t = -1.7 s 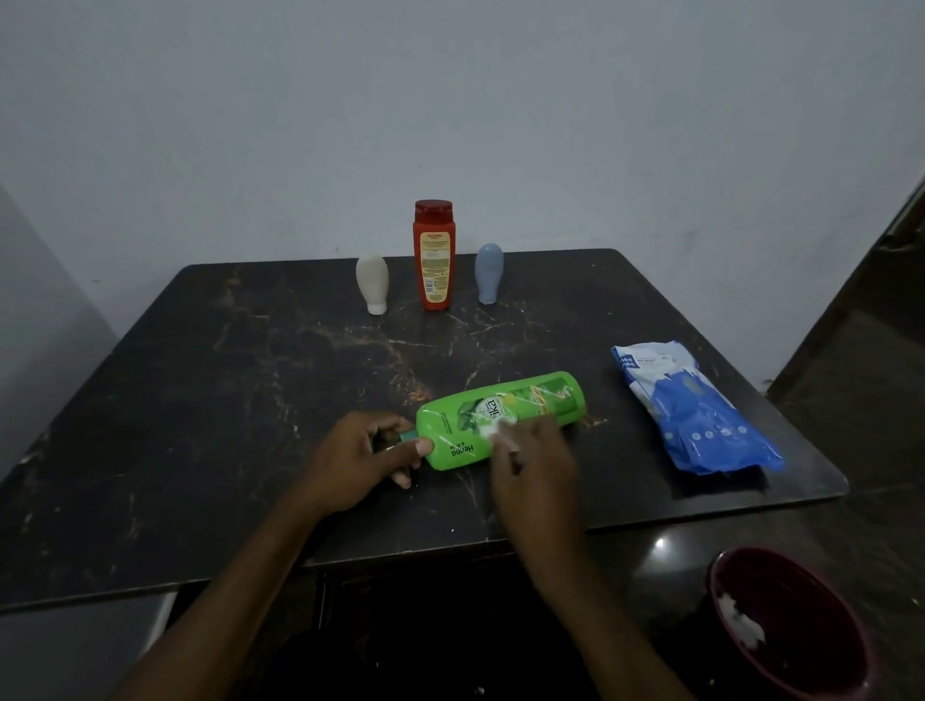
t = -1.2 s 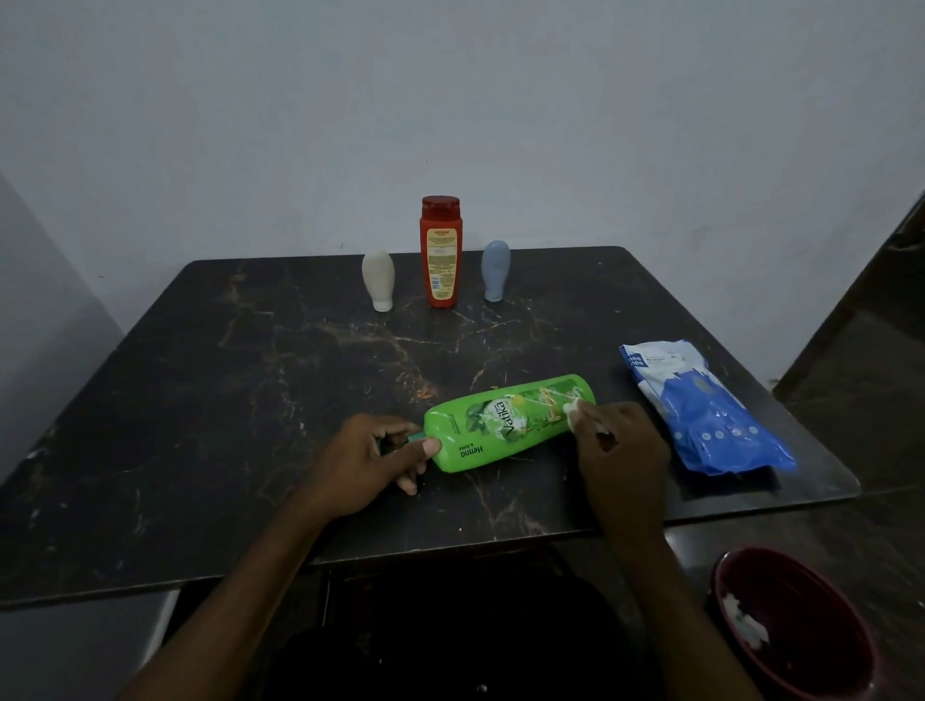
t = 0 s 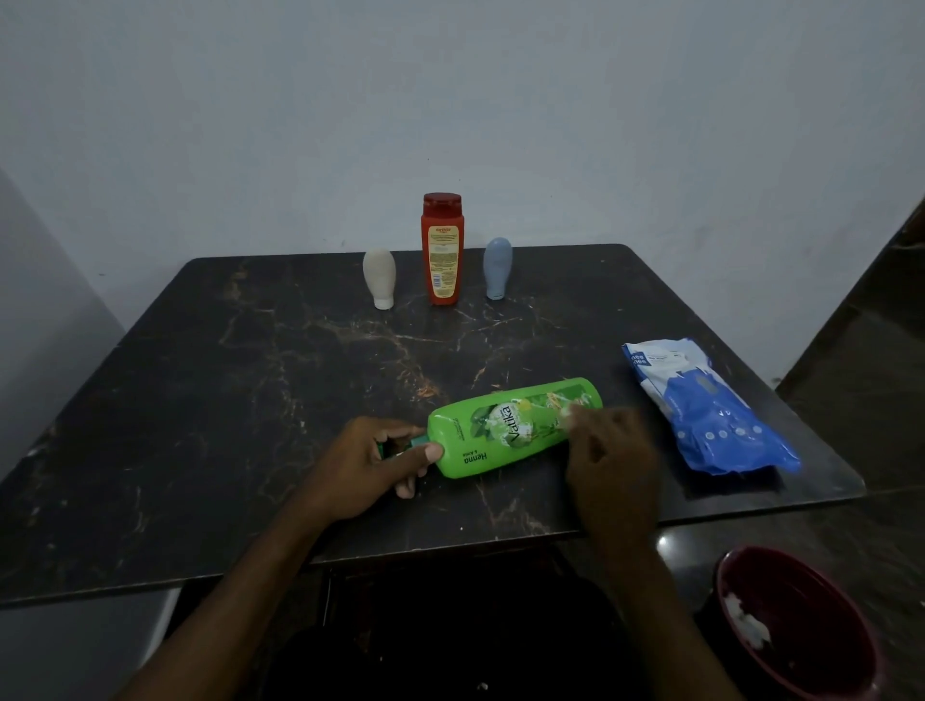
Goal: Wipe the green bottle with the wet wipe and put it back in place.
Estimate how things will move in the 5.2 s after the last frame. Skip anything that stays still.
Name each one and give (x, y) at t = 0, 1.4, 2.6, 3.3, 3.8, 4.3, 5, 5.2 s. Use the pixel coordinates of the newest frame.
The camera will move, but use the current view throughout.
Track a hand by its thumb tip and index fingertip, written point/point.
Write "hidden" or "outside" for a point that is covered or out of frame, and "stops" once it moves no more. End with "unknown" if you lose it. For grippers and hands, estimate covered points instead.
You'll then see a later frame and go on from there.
white wet wipe: (567, 416) (598, 394) (446, 447) (450, 455) (449, 479) (559, 416) (585, 414) (550, 420)
left hand: (436, 444)/(428, 463) (443, 461)/(439, 448) (442, 462)/(444, 444) (440, 466)/(445, 443) (442, 461)/(442, 445) (435, 459)/(434, 421) (432, 462)/(425, 436) (429, 468)/(426, 443)
right hand: (574, 418)/(570, 413) (611, 393)/(602, 401) (462, 470)/(444, 444) (465, 481)/(444, 457) (465, 483)/(453, 477) (563, 423)/(560, 402) (588, 412)/(588, 416) (553, 422)/(553, 431)

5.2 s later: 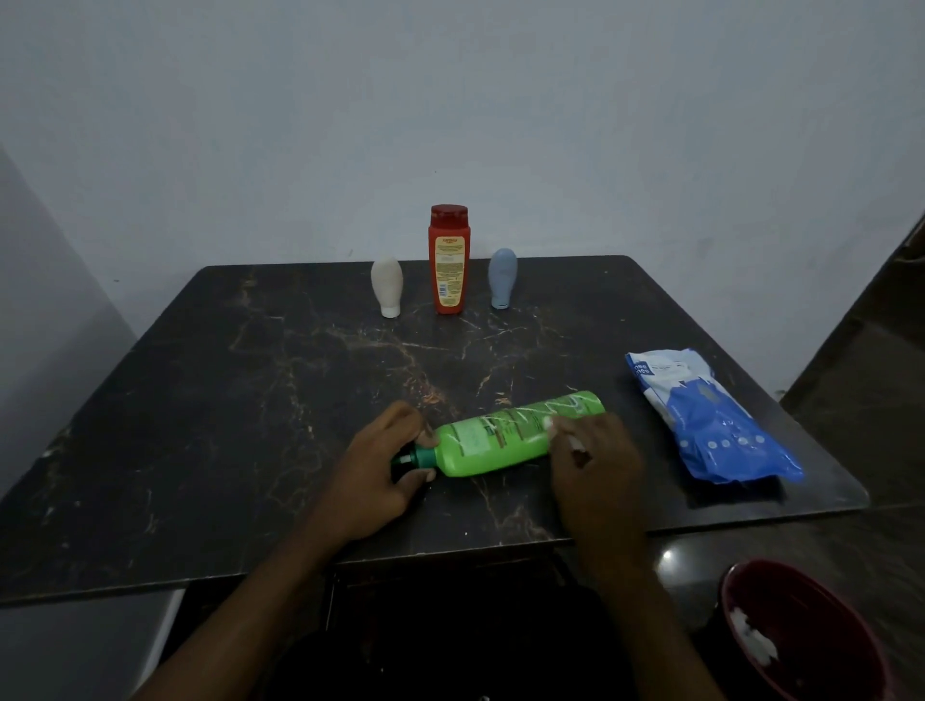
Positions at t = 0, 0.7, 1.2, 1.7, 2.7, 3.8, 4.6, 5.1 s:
white wet wipe: (554, 426) (558, 429) (511, 440) (457, 448) hidden (581, 427) (478, 435) (588, 412)
left hand: (434, 473)/(431, 448) (437, 477)/(433, 451) (437, 478)/(433, 451) (446, 468)/(436, 428) (433, 474)/(440, 449) (443, 477)/(446, 450) (436, 476)/(437, 435) (441, 468)/(444, 430)
right hand: (557, 428)/(557, 437) (562, 433)/(558, 430) (507, 436)/(503, 427) (462, 448)/(452, 444) (431, 430)/(436, 410) (588, 434)/(585, 422) (488, 434)/(481, 429) (597, 413)/(592, 410)

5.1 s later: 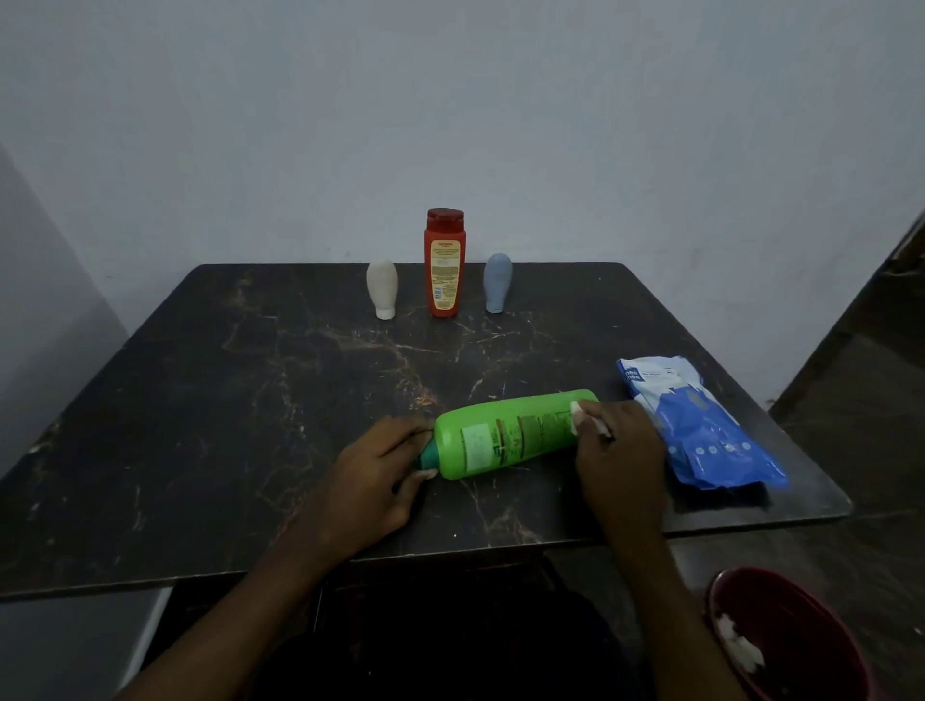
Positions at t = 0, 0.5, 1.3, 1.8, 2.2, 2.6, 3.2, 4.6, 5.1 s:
green pump bottle: (509, 434) (511, 431) (509, 428) (506, 431) (506, 433) (510, 435) (504, 426) (466, 441) (458, 412)
white wet wipe: (578, 416) (588, 397) (592, 390) (462, 415) (575, 399) (470, 421) (587, 403) (546, 401) (545, 428)
left hand: (431, 470)/(435, 431) (426, 467)/(439, 420) (407, 475)/(437, 428) (401, 483)/(433, 434) (402, 480)/(437, 433) (405, 481)/(437, 436) (432, 455)/(426, 423) (501, 483)/(491, 383) (493, 453)/(465, 359)
right hand: (588, 417)/(583, 414) (594, 401)/(589, 396) (602, 402)/(594, 393) (473, 443)/(454, 398) (584, 417)/(575, 399) (484, 446)/(464, 410) (597, 408)/(581, 401) (562, 416)/(555, 397) (564, 449)/(551, 431)

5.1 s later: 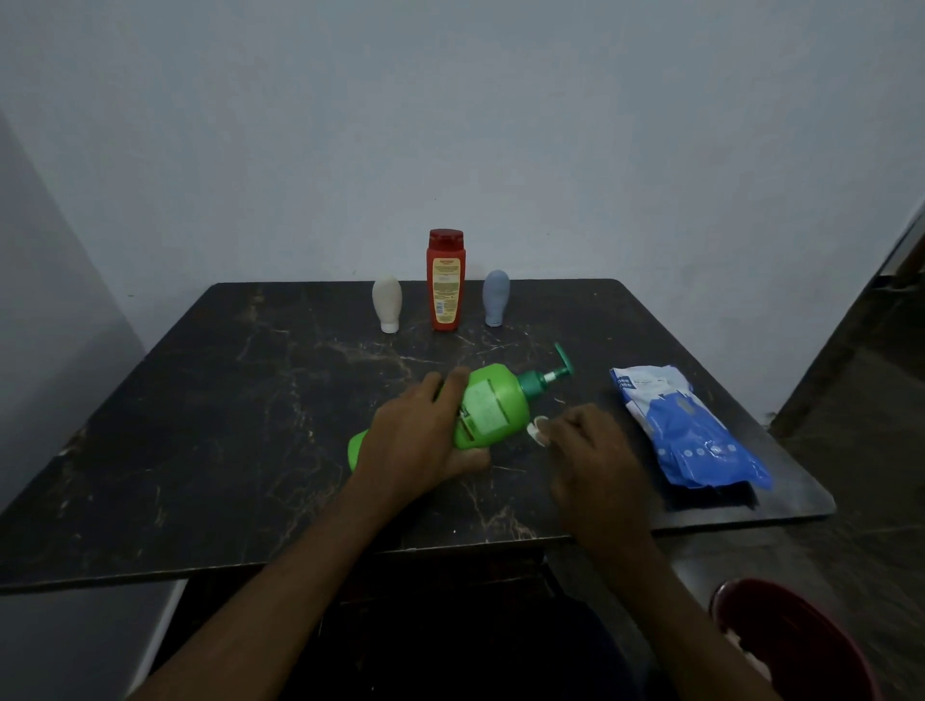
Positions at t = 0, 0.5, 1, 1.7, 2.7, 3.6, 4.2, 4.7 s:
green pump bottle: (457, 415) (460, 444) (444, 418) (412, 429) (406, 426) (424, 432) (382, 401) (401, 420)
white wet wipe: (538, 429) (537, 413) (535, 415) (570, 395) (523, 386) (528, 363) (479, 443) (487, 426)
left hand: (490, 454)/(463, 366) (489, 490)/(479, 392) (479, 459)/(451, 377) (445, 465)/(424, 374) (449, 460)/(422, 383) (464, 467)/(441, 385) (390, 353)/(402, 371) (412, 377)/(414, 393)
right hand: (555, 449)/(543, 432) (535, 398)/(523, 406) (544, 419)/(530, 404) (586, 400)/(583, 381) (533, 381)/(527, 366) (543, 364)/(539, 352) (480, 449)/(482, 433) (499, 426)/(496, 422)

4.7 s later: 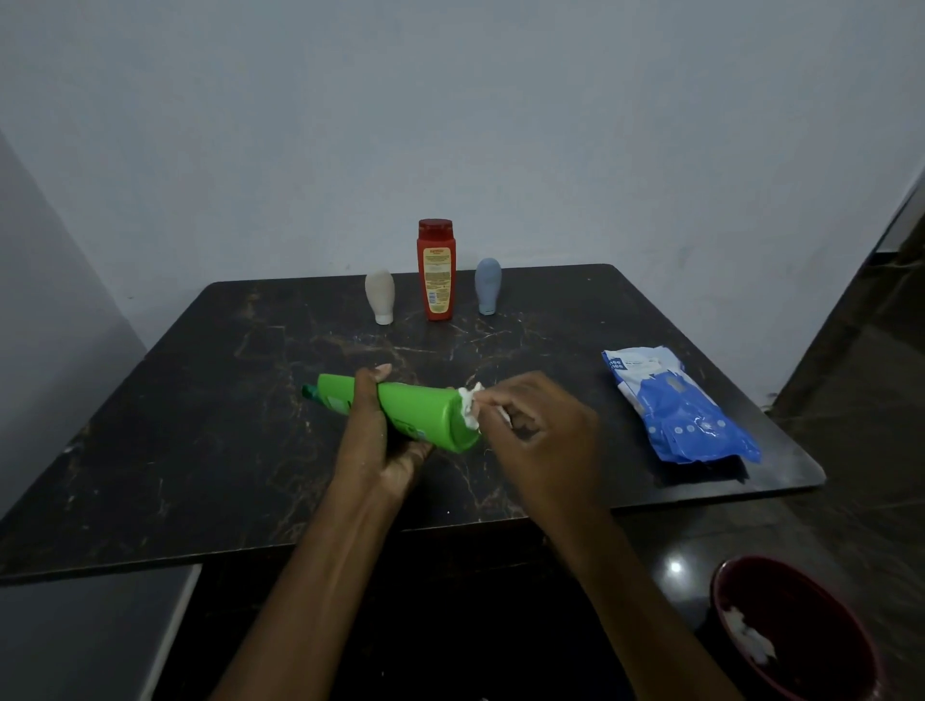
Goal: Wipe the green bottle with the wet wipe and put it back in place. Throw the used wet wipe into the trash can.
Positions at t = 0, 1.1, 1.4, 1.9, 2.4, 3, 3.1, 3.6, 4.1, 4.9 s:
green pump bottle: (393, 406) (397, 413) (398, 413) (376, 397) (378, 396) (424, 373) (438, 368) (459, 355) (524, 271) (542, 278)
white wet wipe: (473, 406) (473, 412) (472, 407) (466, 437) (477, 449) (488, 438) (488, 438) (512, 426) (565, 313) (566, 280)
left hand: (401, 364)/(406, 380) (407, 373)/(409, 383) (409, 373)/(413, 384) (395, 362)/(389, 369) (394, 360)/(387, 369) (435, 332)/(450, 324) (451, 321)/(462, 326) (464, 292)/(459, 263) (543, 221)/(538, 199) (556, 221)/(555, 198)
right hand: (485, 407)/(481, 402) (487, 410)/(478, 391) (496, 405)/(475, 389) (472, 436)/(468, 430) (479, 444)/(479, 436) (490, 438)/(474, 431) (487, 438)/(474, 428) (517, 425)/(499, 415) (573, 315)/(569, 306) (567, 278)/(569, 277)

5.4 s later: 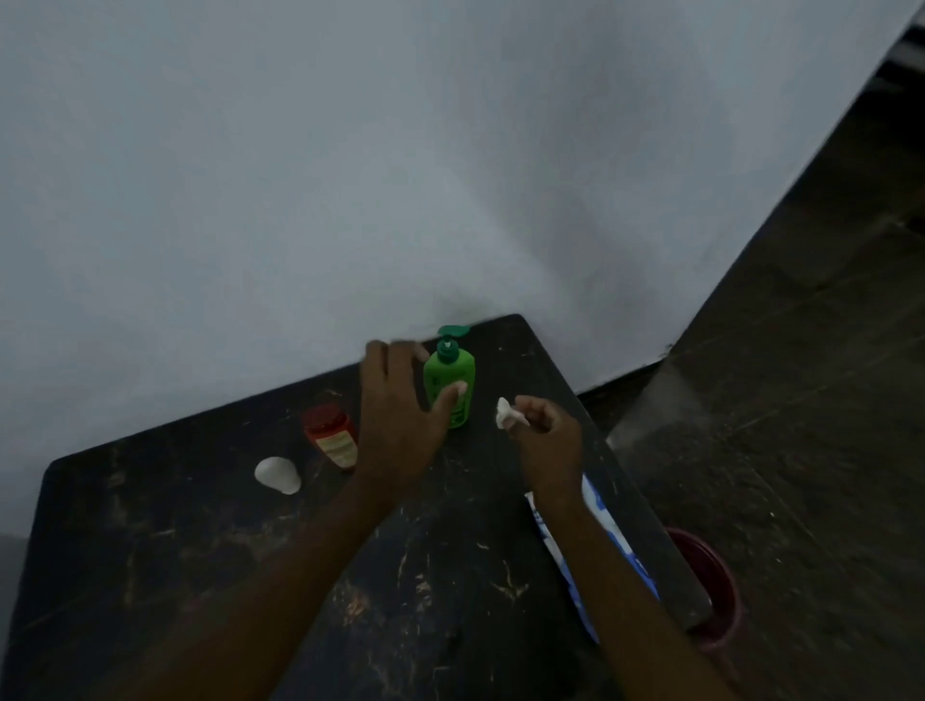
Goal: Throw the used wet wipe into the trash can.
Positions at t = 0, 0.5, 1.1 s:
white wet wipe: (507, 415) (670, 455) (792, 552)
left hand: (460, 389)/(424, 357) (652, 450)/(655, 446) (783, 545)/(782, 544)
right hand: (506, 417)/(515, 402) (674, 459)/(680, 451) (803, 563)/(804, 558)

